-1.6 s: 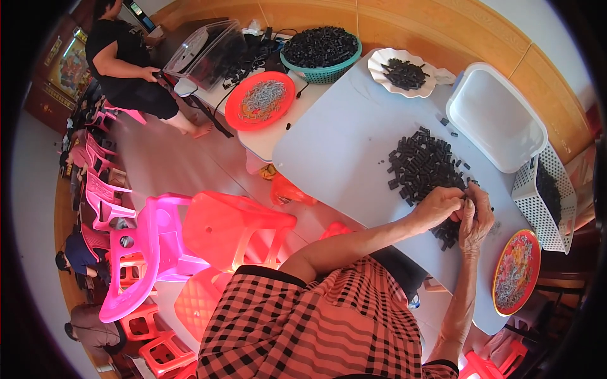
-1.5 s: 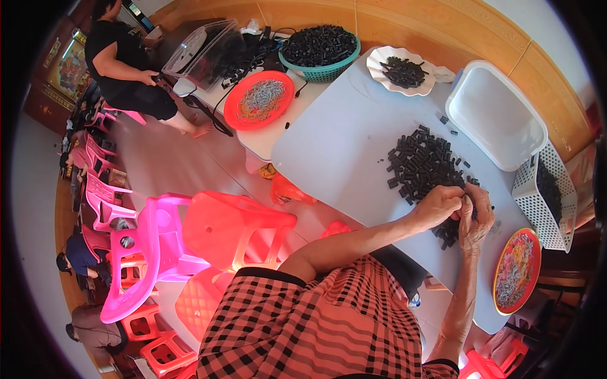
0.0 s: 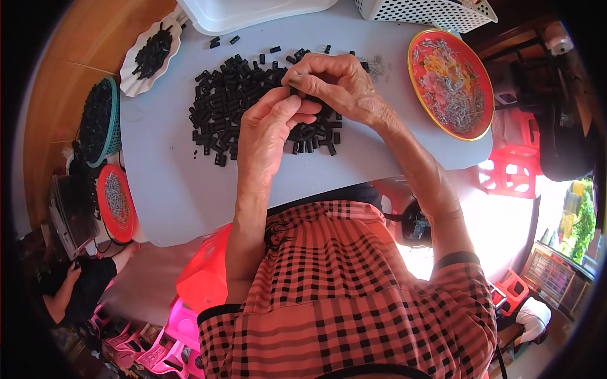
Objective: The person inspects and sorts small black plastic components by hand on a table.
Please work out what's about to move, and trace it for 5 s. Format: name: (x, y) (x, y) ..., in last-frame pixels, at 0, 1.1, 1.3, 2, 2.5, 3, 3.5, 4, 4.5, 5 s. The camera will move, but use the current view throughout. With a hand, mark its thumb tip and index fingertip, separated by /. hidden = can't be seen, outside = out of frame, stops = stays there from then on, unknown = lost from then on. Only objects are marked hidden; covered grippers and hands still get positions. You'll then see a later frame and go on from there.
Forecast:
small black plastic component: (295, 93) (286, 96) (288, 100) (296, 118) hidden hidden hidden hidden (282, 97) (300, 101)
left hand: (293, 97)/(303, 90) (285, 108)/(289, 99) (290, 106)/(293, 96) (286, 117)/(304, 114) (296, 113)/(303, 106) (289, 115)/(309, 120) (290, 109)/(298, 106) (274, 123)/(290, 123) (268, 104)/(284, 101) (287, 101)/(301, 103)
right hand: (294, 82)/(289, 83) (294, 84)/(284, 85) (290, 92)/(283, 91) (290, 104)/(292, 105) (283, 101)/(303, 108) (289, 107)/(305, 107) (286, 96)/(299, 105) (278, 117)/(305, 115) (282, 122)/(272, 81) (294, 110)/(284, 86)

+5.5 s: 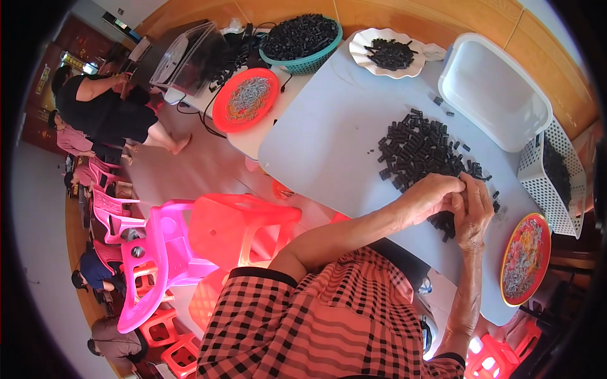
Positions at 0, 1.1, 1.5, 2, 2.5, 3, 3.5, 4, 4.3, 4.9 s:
left hand: (459, 184)/(464, 196) (437, 188)/(444, 195) (434, 187)/(442, 193) (443, 199)/(448, 206) (445, 195)/(450, 201) (447, 195)/(450, 201) (445, 192)/(451, 198) (445, 192)/(451, 202) stops
right hand: (456, 192)/(465, 176) (548, 163)/(558, 157) (462, 120)/(459, 111) (449, 118)/(447, 112) (452, 121)/(453, 116) (448, 131)/(450, 128) (448, 144)/(449, 140) (446, 178)/(446, 170) (455, 202)/(456, 192) (456, 212)/(452, 203)

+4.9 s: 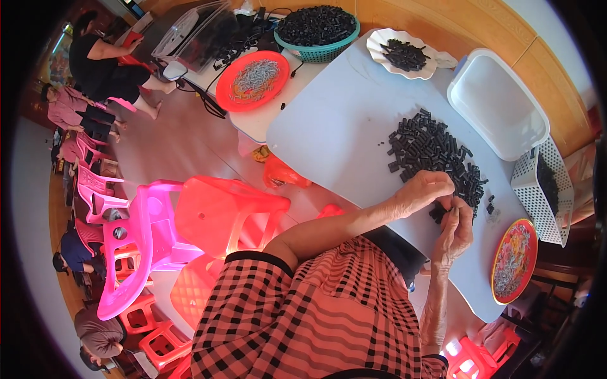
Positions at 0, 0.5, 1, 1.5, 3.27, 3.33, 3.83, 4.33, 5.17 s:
left hand: (451, 187)/(450, 198) (433, 166)/(437, 175) (433, 225)/(431, 234) (439, 204)/(441, 214) (452, 201)/(454, 211) (453, 201)/(455, 211) (455, 201)/(456, 211) stops
right hand: (455, 209)/(452, 200) (480, 207)/(474, 197) (433, 231)/(437, 221) (474, 209)/(477, 202) (497, 203)/(495, 200) (497, 203)/(495, 200) (499, 179)/(500, 172) (493, 161)/(494, 157) (494, 202)/(493, 197)

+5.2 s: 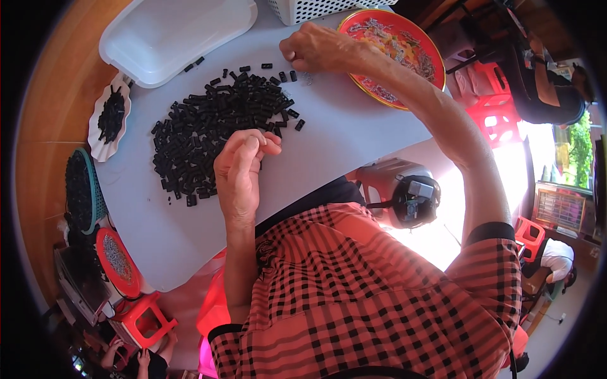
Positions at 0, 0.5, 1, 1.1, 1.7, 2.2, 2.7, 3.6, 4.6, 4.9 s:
small black plastic component: (267, 66) (267, 66) (267, 66) (267, 66) (267, 66) (267, 66) (258, 52) (230, 123) (216, 136) (227, 146)
small metal spring: hidden hidden hidden hidden (269, 120) (278, 85) (283, 90) (245, 120) hidden hidden
left hand: (251, 140)/(265, 141) (252, 140)/(266, 141) (252, 141)/(266, 143) (253, 141)/(267, 143) (261, 133)/(252, 114) (252, 60)/(256, 53) (255, 58)/(256, 58) (220, 122)/(229, 114) (232, 140)/(228, 125) (238, 147)/(247, 134)
right hand: (298, 57)/(292, 56) (305, 54)/(302, 54) (296, 89)/(297, 86) (295, 88)/(297, 85) (283, 117)/(283, 112) (288, 88)/(288, 81) (293, 94)/(291, 88) (256, 119)/(256, 110) (236, 122)/(232, 119) (236, 117)/(235, 119)

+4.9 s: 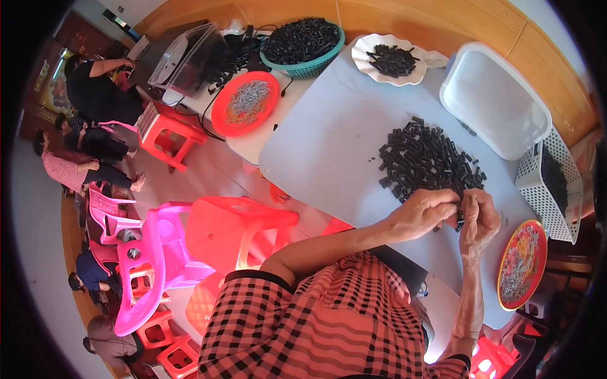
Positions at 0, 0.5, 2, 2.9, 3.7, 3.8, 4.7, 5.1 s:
small black plastic component: (458, 204) (453, 222) (452, 223) (452, 227) (451, 227) (451, 227) (451, 228) (450, 236)
left hand: (453, 209)/(458, 208) (445, 227)/(448, 227) (443, 231)/(446, 231) (443, 233)/(446, 233) (444, 233)/(451, 231) (443, 233)/(450, 232) (446, 235)/(452, 230) (445, 241)/(449, 239)

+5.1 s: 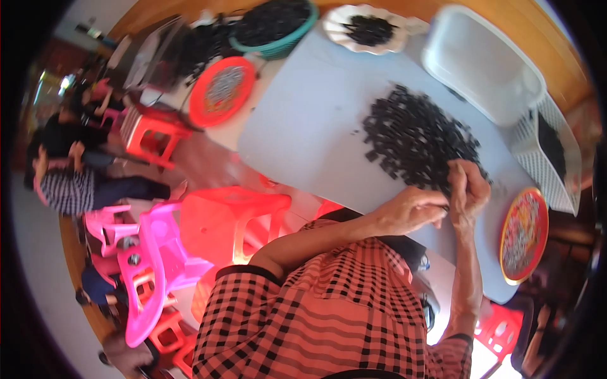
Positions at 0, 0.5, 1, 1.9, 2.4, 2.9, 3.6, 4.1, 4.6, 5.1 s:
small black plastic component: (445, 208) (442, 204) (440, 208) (443, 187) (449, 187) (450, 187) (444, 182) (449, 184) (445, 183) (441, 181)
left hand: (440, 213)/(444, 211) (442, 210)/(445, 208) (439, 213)/(443, 210) (444, 193)/(447, 184) (445, 190)/(445, 192) (443, 182)/(446, 196) (437, 180)/(444, 195) (442, 185)/(442, 198) (448, 181)/(454, 192) (435, 167)/(443, 177)
right hand: (458, 166)/(451, 164) (494, 155)/(491, 153) (469, 123)/(466, 116) (465, 179)/(464, 168) (462, 184)/(458, 177) (459, 184)/(455, 174) (447, 191)/(450, 172) (437, 196)/(450, 170) (447, 189)/(454, 173) (436, 188)/(449, 170)

